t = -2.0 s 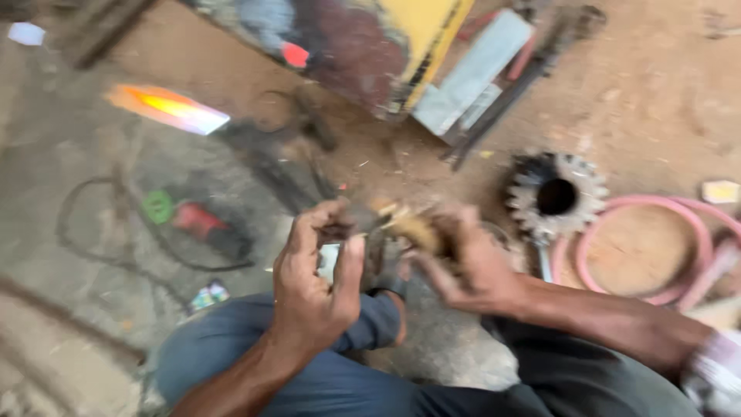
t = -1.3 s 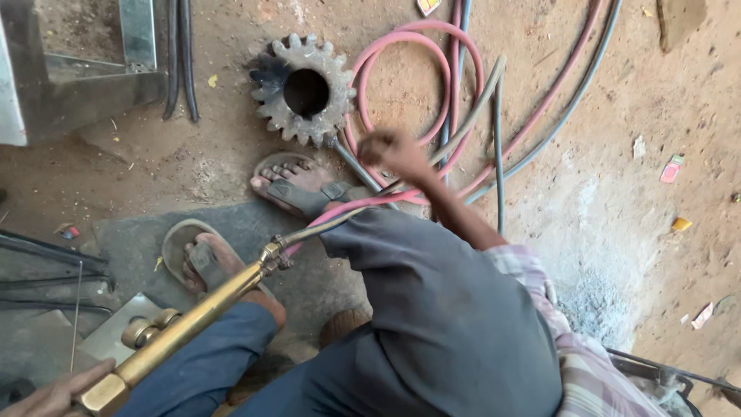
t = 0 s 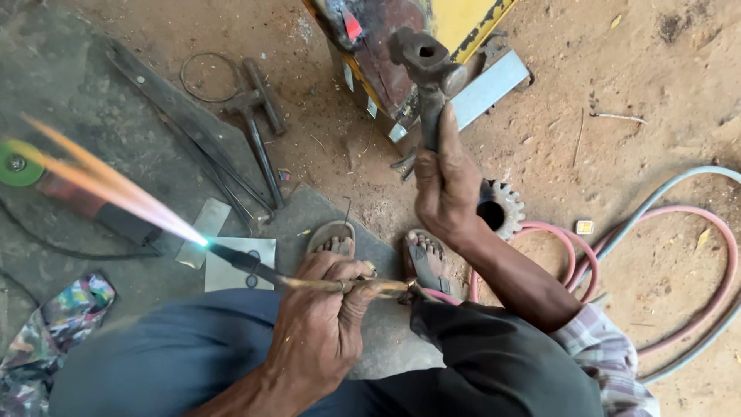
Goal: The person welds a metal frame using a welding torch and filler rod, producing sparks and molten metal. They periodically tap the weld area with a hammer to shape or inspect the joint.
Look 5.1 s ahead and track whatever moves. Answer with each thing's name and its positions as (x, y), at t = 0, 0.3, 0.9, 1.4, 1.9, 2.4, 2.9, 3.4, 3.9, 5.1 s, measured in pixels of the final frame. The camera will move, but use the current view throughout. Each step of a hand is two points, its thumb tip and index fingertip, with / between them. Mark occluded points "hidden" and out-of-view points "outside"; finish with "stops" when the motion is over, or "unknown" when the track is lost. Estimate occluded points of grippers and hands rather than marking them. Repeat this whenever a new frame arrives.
brass gas welding torch: (342, 286) (334, 288) (340, 284) (346, 289) (347, 285) (355, 282) (368, 290) (375, 295) (376, 278) (516, 188)
small steel hammer: (432, 122) (429, 111) (398, 97) (395, 110) (403, 104) (404, 108) (415, 97) (389, 86) (447, 237) (440, 233)
thin filler rod: (346, 220) (338, 222) (343, 220) (350, 222) (358, 218) (366, 214) (379, 220) (382, 228) (382, 229) hidden
left hand: (373, 282)/(368, 269) (367, 283)/(360, 270) (372, 291)/(366, 276) (379, 290)/(371, 275) (384, 291)/(377, 275) (386, 293)/(388, 278) (400, 293)/(396, 275) (409, 293)/(401, 275) (406, 274)/(400, 267) (283, 155)/(262, 145)
right hand: (421, 147)/(445, 108) (409, 136)/(427, 95) (415, 138)/(419, 90) (416, 144)/(422, 100) (417, 140)/(432, 100) (422, 155)/(436, 114) (422, 135)/(446, 97) (413, 125)/(418, 85) (424, 243)/(423, 214) (503, 226)/(510, 221)

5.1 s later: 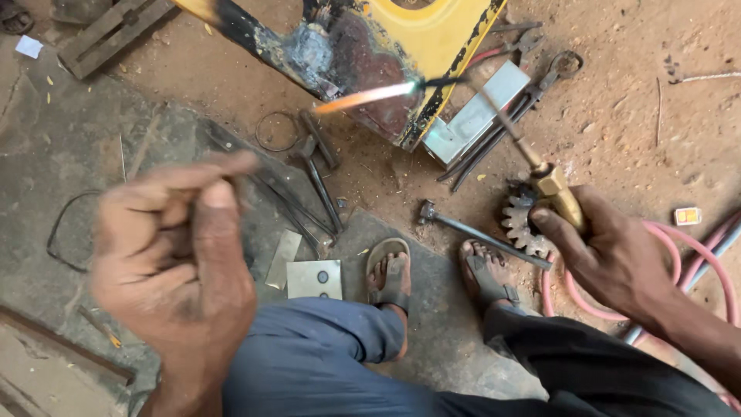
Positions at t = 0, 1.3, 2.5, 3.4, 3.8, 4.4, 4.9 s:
brass gas welding torch: (546, 180) (449, 176) stops
left hand: (218, 191)/(208, 187) (279, 140)/(256, 124) (273, 138)/(254, 127) (272, 137)/(253, 130) stops
right hand: (535, 222)/(549, 215) (444, 202)/(450, 196) stops

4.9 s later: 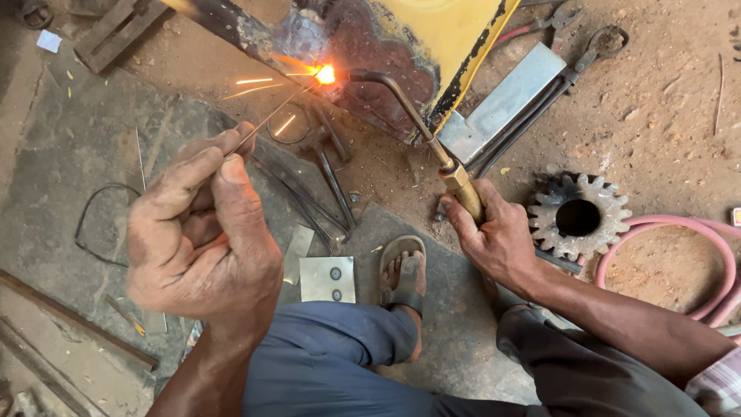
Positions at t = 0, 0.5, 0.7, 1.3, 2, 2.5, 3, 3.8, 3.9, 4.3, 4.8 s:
thin filler rod: (269, 118) (265, 122) (265, 122) (238, 134) (243, 135) (241, 136) (257, 136) (246, 142) (245, 143) (243, 143) (239, 143)
left hand: (231, 164)/(209, 157) (232, 163)/(211, 158) (233, 165)/(210, 158) (194, 174)/(180, 180) (201, 172)/(187, 175) (202, 171)/(184, 171) (203, 178)/(183, 174) (205, 167)/(192, 170) (204, 166)/(192, 170) (202, 169)/(188, 168) (200, 170)/(184, 165)
right hand: (447, 204)/(456, 197) (445, 204)/(457, 197) (446, 205)/(456, 197) (447, 212)/(456, 202) (441, 211)/(448, 203) (441, 210)/(448, 202) (446, 212)/(450, 208) (442, 214)/(439, 208) stops

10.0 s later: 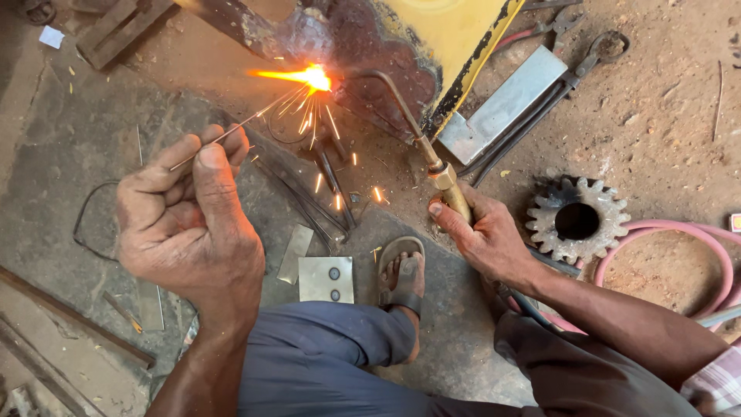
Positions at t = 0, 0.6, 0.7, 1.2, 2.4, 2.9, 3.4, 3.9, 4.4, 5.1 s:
brass gas welding torch: (442, 177) (440, 175) (441, 178) (440, 177) (457, 163) (452, 162) (451, 162) (452, 162) (462, 160) (536, 174)
thin filler rod: (237, 127) (236, 127) (238, 129) (237, 128) hidden hidden hidden hidden (163, 178) (280, 174)
left hand: (210, 153)/(190, 145) (209, 153)/(189, 145) (211, 153)/(192, 145) (210, 151)/(191, 143) (217, 175)/(223, 202) (216, 178)/(235, 214) (216, 177)/(235, 214) (217, 177)/(241, 215) (211, 176)/(221, 203) (251, 219)/(230, 213)
right hand: (436, 210)/(434, 210) (434, 211)/(434, 209) (435, 212)/(436, 212) (435, 210)/(436, 209) (442, 193)/(451, 194) (439, 196)/(449, 198) (438, 195)/(448, 199) (438, 197)/(449, 204) (449, 192)/(449, 193) (509, 205)/(499, 198)

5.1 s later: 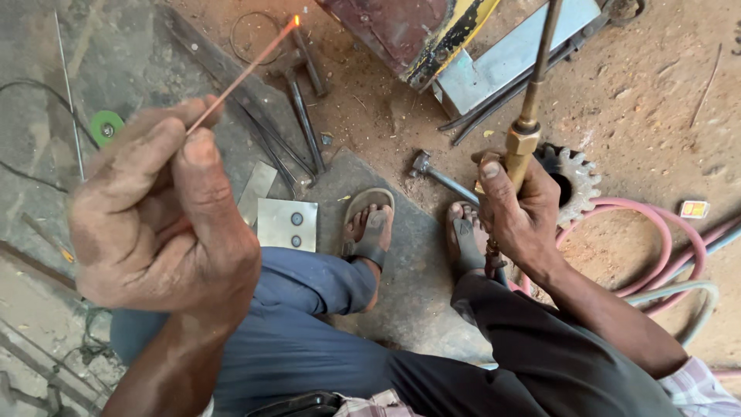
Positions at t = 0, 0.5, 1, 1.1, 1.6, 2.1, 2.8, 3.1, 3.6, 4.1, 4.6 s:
brass gas welding torch: (522, 139) (458, 125) stops
left hand: (191, 135)/(161, 123) (181, 62)/(162, 55) (183, 53)/(171, 73) (181, 50)/(170, 106) (189, 45)/(174, 154) (188, 50)/(169, 160) (193, 58)/(174, 158) (191, 56)/(173, 153) (186, 55)/(167, 150) (185, 62)/(166, 96) (185, 52)/(174, 120)
right hand: (490, 169)/(478, 162) (441, 162)/(441, 166) (438, 164)/(437, 169) (438, 163)/(437, 166) (438, 164)/(439, 162) (437, 164)/(439, 165) (436, 162)/(440, 160) stops

